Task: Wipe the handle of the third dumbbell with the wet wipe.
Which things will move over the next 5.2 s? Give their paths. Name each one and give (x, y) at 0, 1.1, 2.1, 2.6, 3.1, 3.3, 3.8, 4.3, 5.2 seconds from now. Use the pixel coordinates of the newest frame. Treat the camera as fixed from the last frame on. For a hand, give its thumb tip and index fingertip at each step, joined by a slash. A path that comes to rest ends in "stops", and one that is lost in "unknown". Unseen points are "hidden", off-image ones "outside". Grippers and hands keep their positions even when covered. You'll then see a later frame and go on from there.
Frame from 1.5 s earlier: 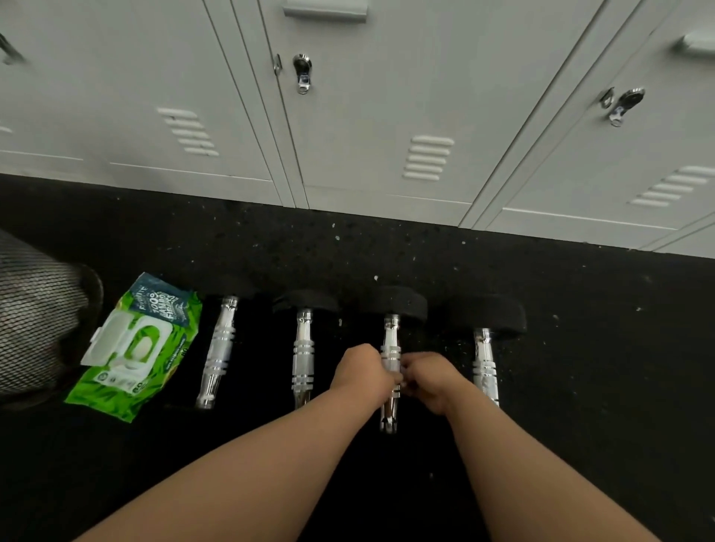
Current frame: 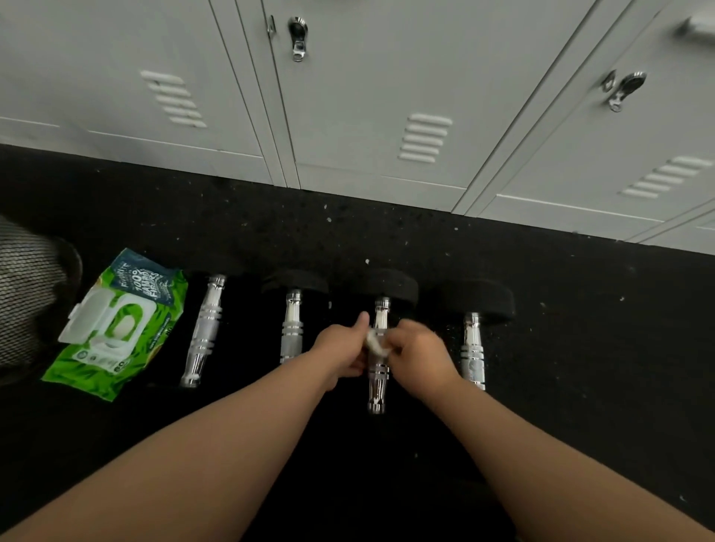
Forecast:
small white wet wipe: (375, 343) (372, 318) (370, 403) (339, 308) (373, 339) (372, 313) (381, 312) (395, 313) (384, 317)
left hand: (367, 312)/(372, 344) (382, 352)/(373, 358) (357, 358)/(372, 349) (334, 320)/(338, 326) (366, 341)/(371, 331) (361, 320)/(367, 306) (379, 323)/(389, 315) (388, 330)/(394, 319) (375, 346)/(375, 346)
right hand: (393, 352)/(384, 352) (384, 330)/(378, 308) (392, 399)/(368, 397) (379, 344)/(394, 316) (378, 344)/(396, 321) (376, 345)/(392, 321) (383, 347)/(386, 325) (388, 354)/(382, 367) (385, 332)/(381, 318)

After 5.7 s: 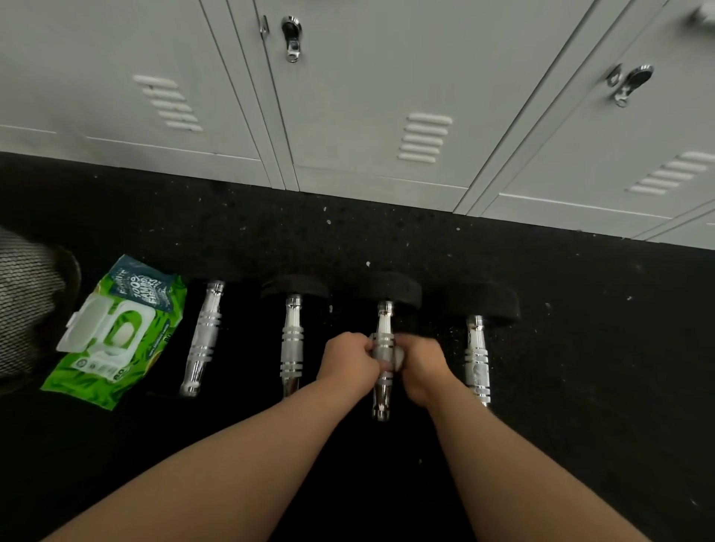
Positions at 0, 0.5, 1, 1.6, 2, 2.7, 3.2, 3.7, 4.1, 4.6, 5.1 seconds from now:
small white wet wipe: (397, 358) (391, 403) (393, 364) (394, 318) (385, 340) (381, 346) (393, 367) (395, 375) (361, 391) (388, 388) (385, 394)
left hand: (389, 362)/(377, 359) (382, 363)/(374, 359) (387, 360)/(370, 356) (382, 362)/(373, 362) (377, 357)/(378, 360) (373, 357)/(375, 360) (385, 356)/(377, 362) (397, 357)/(373, 355) (395, 354)/(371, 353) stops
right hand: (391, 341)/(374, 344) (397, 389)/(391, 399) (404, 409)/(399, 410) (407, 331)/(399, 326) (388, 350)/(381, 339) (384, 364)/(375, 354) (397, 382)/(383, 379) (385, 405)/(379, 388) (392, 401)/(371, 382) (377, 398)/(389, 394) (376, 390)/(391, 396)

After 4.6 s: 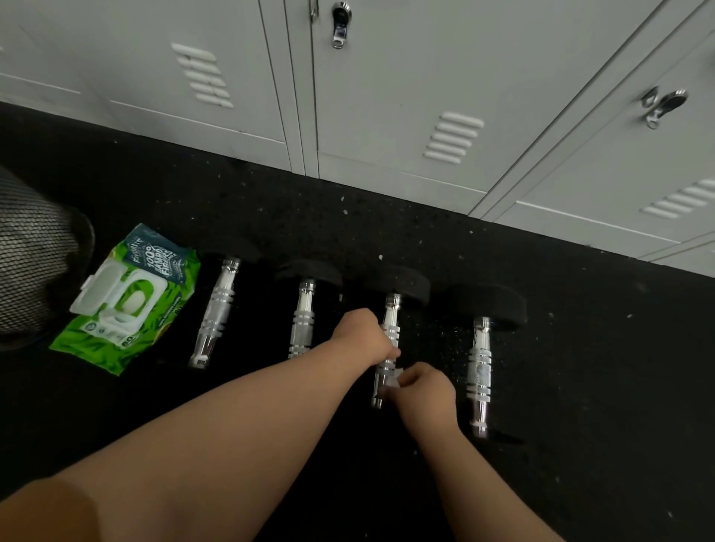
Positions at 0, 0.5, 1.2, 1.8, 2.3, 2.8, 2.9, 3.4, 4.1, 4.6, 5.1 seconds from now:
small white wet wipe: (393, 379) (390, 385) (397, 375) (400, 353) (393, 335) (405, 336) (404, 350) (375, 344) (366, 389) (400, 322) (378, 394)
left hand: (399, 351)/(374, 338) (400, 349)/(378, 340) (401, 353)/(377, 348) (404, 356)/(381, 355) (398, 330)/(385, 335) (394, 338)/(403, 327) (394, 356)/(410, 345) (372, 353)/(378, 348) (359, 380)/(368, 387) (380, 320)/(388, 323) (405, 337)/(379, 336)
right hand: (382, 388)/(394, 385) (381, 380)/(395, 387) (395, 375)/(388, 366) (397, 350)/(397, 349) (409, 318)/(399, 322) (396, 363)/(390, 357) (398, 364)/(393, 362) (391, 362)/(388, 354) (396, 363)/(388, 356) (412, 334)/(412, 334) (400, 397)/(386, 396)

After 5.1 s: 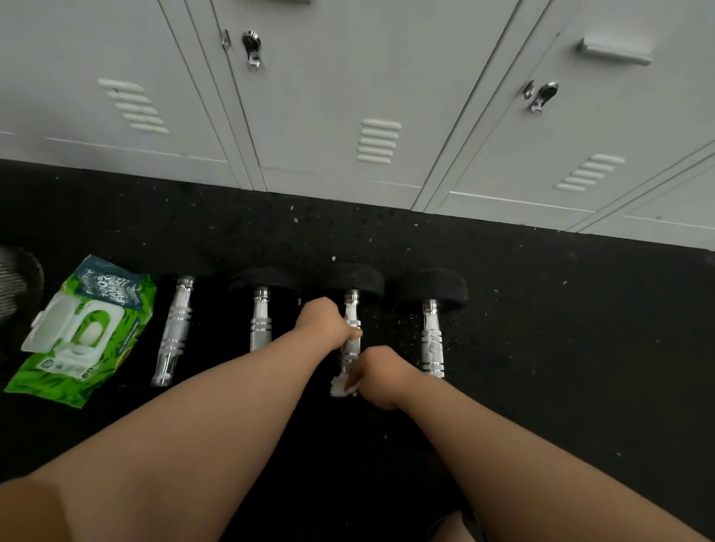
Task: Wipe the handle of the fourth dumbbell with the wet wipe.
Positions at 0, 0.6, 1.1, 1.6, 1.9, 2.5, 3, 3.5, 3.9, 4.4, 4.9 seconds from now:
small white wet wipe: (341, 386) (449, 314) (426, 312) (437, 327) (419, 322) (432, 340) (435, 367) (431, 369) (444, 374) (420, 373) (445, 383)
left hand: (361, 330)/(336, 332) (446, 366)/(429, 379) (433, 359)/(428, 365) (426, 353)/(428, 363) (442, 363)/(428, 356) (431, 334)/(424, 356) (438, 340)/(419, 347) (440, 341)/(422, 343) (437, 339)/(421, 344) stops
right hand: (361, 385)/(349, 387) (464, 334)/(448, 322) (433, 335)/(427, 324) (447, 331)/(439, 321) (436, 323)/(423, 320) (437, 347)/(430, 350) (449, 372)/(441, 372) (439, 388)/(436, 377) (457, 366)/(450, 368) (440, 372)/(418, 358) (449, 376)/(442, 375)

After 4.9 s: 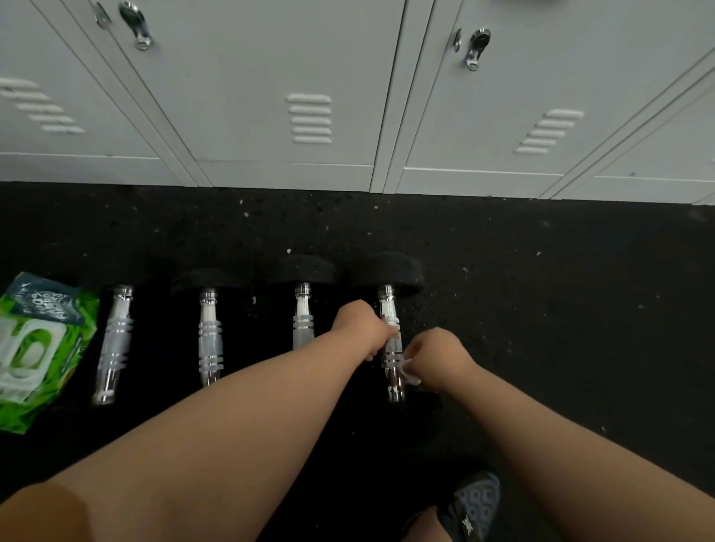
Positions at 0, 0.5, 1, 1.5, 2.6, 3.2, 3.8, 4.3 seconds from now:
small white wet wipe: (409, 372) (428, 345) (410, 320) (412, 351) (402, 324) (359, 312) (399, 318) (398, 323)
left hand: (395, 326)/(378, 336) (398, 327)/(380, 333) (397, 328)/(381, 337) (407, 335)/(394, 318) (400, 333)/(406, 327) (351, 313)/(355, 301) (374, 329)/(392, 318) (375, 320)/(388, 314)
right hand: (412, 365)/(407, 364) (425, 337)/(427, 344) (409, 322)/(407, 320) (421, 344)/(407, 342) (406, 346)/(396, 343) (395, 350)/(397, 339) (393, 349)/(395, 341) (393, 348)/(394, 345)

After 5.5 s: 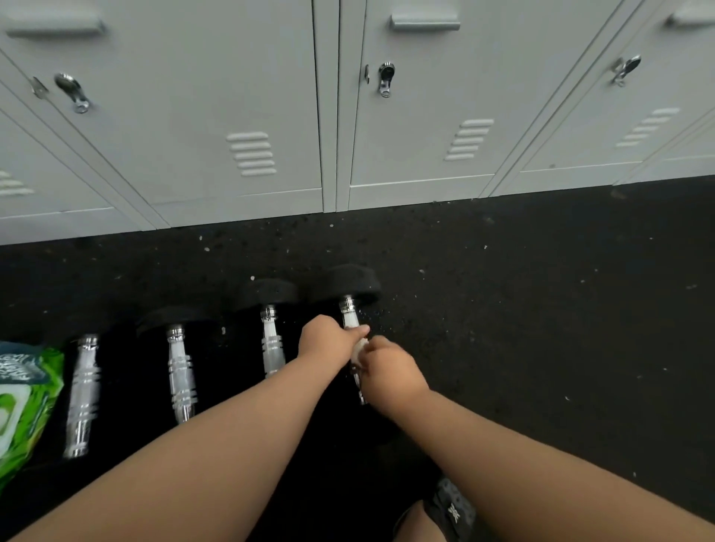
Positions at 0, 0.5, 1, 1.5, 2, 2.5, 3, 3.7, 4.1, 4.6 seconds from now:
small white wet wipe: (360, 352) (367, 361) (347, 379) (381, 389) (380, 376) (380, 363) (377, 314) (326, 323) (359, 335) (376, 359)
left hand: (365, 324)/(343, 347) (365, 331)/(346, 336) (362, 331)/(343, 336) (362, 330)/(344, 335) (365, 333)/(343, 333) (367, 332)/(346, 331) (366, 330)/(349, 337) (324, 327)/(322, 342) (352, 352)/(355, 329) (355, 364)/(367, 352)
right hand: (366, 372)/(363, 357) (371, 388)/(363, 382) (374, 372)/(352, 378) (382, 384)/(377, 393) (352, 383)/(349, 373) (394, 352)/(390, 351) (380, 308)/(374, 307) (364, 332)/(368, 311) (365, 331)/(360, 336) (388, 361)/(359, 341)

